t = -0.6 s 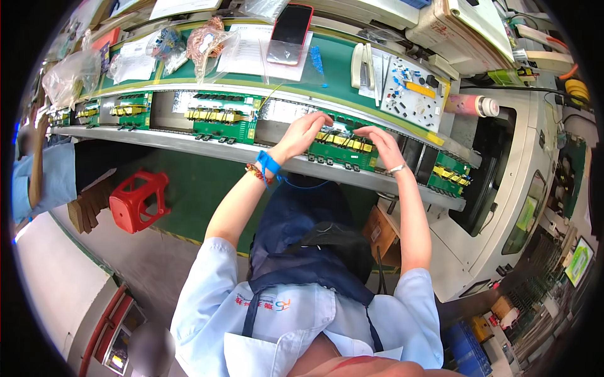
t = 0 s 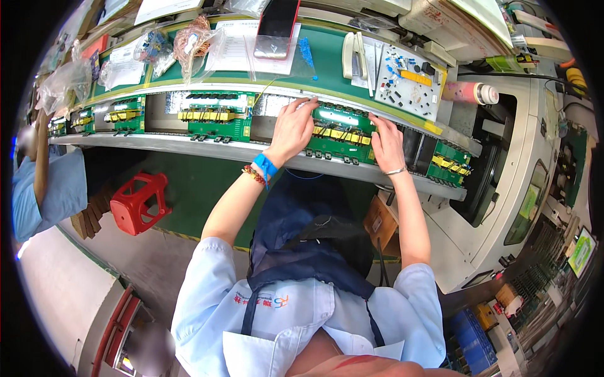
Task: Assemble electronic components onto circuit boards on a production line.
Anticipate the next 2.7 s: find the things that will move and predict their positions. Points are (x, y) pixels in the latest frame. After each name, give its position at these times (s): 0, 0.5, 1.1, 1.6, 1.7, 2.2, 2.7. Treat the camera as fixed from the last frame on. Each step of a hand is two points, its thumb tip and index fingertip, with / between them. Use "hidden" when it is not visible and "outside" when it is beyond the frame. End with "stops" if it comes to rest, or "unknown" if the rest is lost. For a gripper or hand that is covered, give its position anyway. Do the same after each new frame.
left hand: (310, 118)/(316, 105) (326, 125)/(331, 110) (335, 123)/(337, 108) (104, 179)/(99, 175) (96, 189)/(93, 186) (138, 180)/(127, 177) (169, 175)/(154, 167)
right hand: (375, 134)/(373, 118) (369, 132)/(366, 118) (370, 120)/(366, 106) (419, 141)/(420, 132) (417, 140)/(419, 132) (410, 138)/(411, 134) (421, 145)/(428, 144)

